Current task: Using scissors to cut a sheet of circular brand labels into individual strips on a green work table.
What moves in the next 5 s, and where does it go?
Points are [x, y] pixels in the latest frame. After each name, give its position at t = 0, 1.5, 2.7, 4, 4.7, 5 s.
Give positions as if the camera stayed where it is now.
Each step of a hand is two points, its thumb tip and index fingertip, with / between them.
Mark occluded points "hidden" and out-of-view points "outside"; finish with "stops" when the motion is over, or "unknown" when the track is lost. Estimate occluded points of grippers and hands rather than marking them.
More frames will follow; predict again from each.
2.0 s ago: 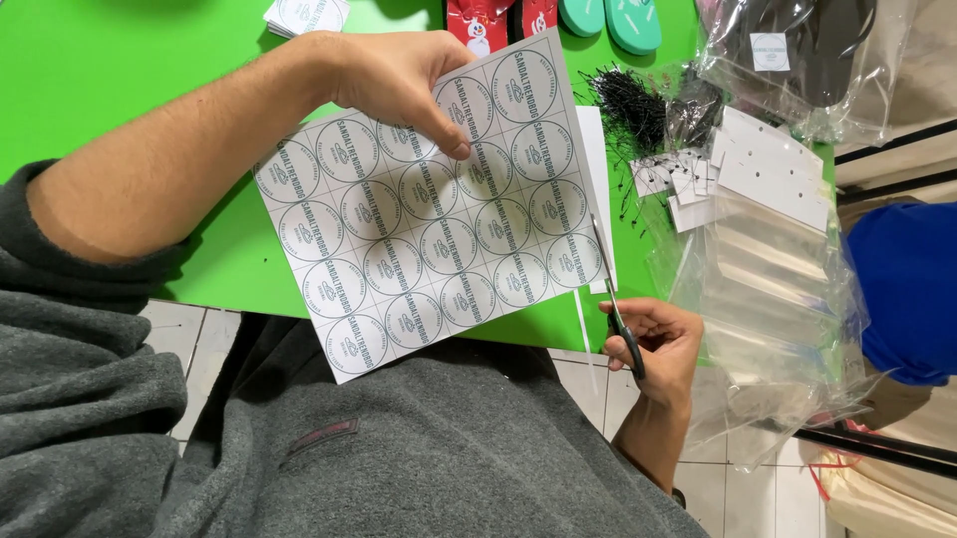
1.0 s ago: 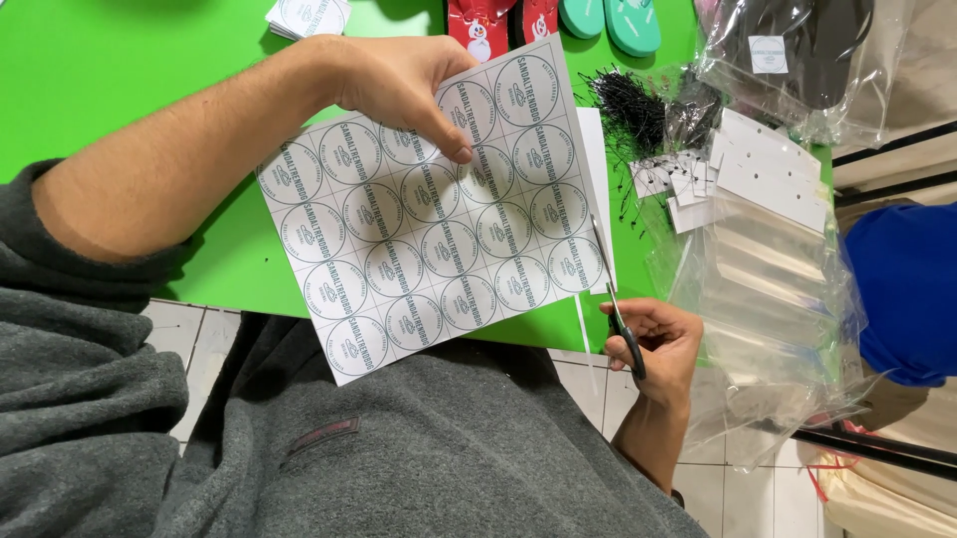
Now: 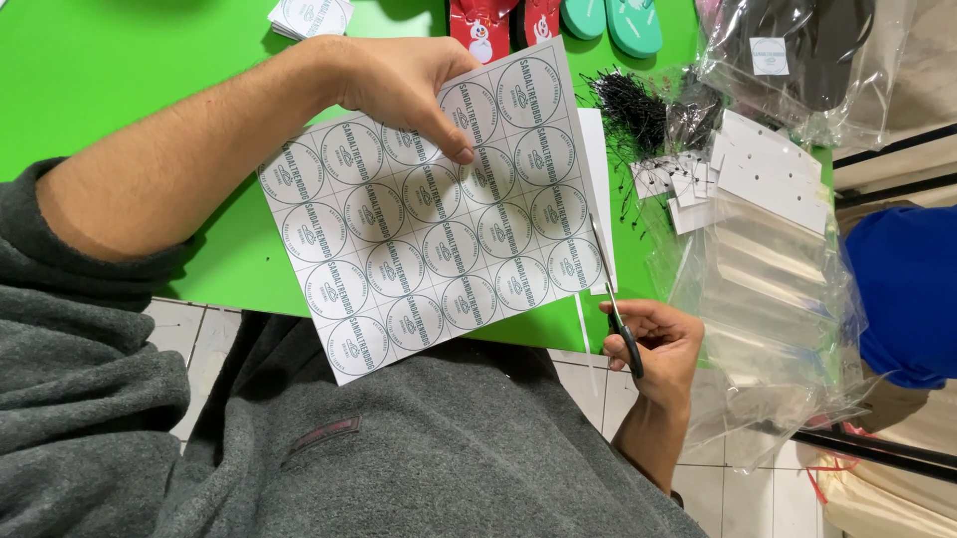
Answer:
left hand: [468, 163]/[498, 147] [471, 170]/[497, 152] [472, 172]/[499, 159] stops

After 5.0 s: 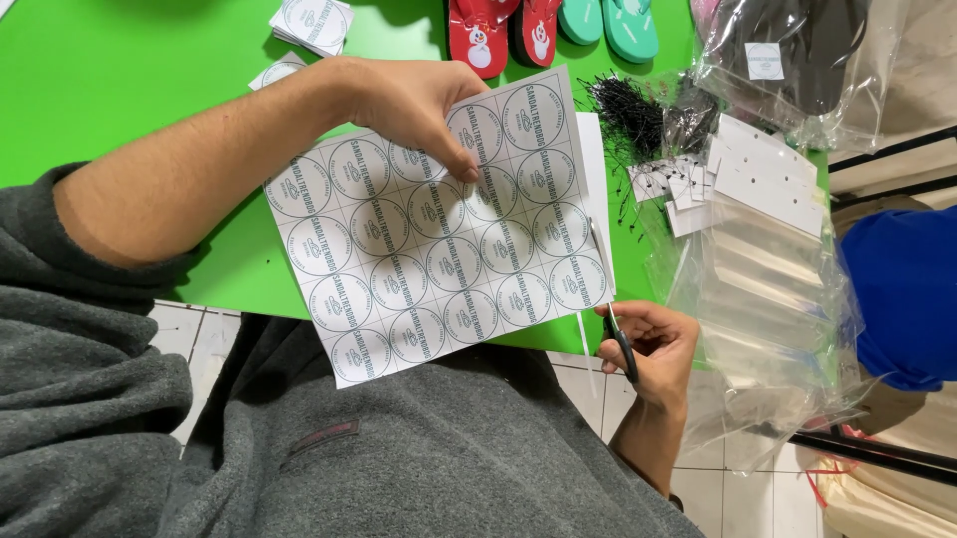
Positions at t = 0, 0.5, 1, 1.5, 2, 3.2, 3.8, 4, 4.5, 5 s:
left hand: [474, 183]/[496, 169] [473, 181]/[497, 165] [475, 181]/[495, 168] [476, 183]/[495, 171] [478, 188]/[496, 175] [483, 190]/[501, 174] [487, 190]/[500, 176] stops

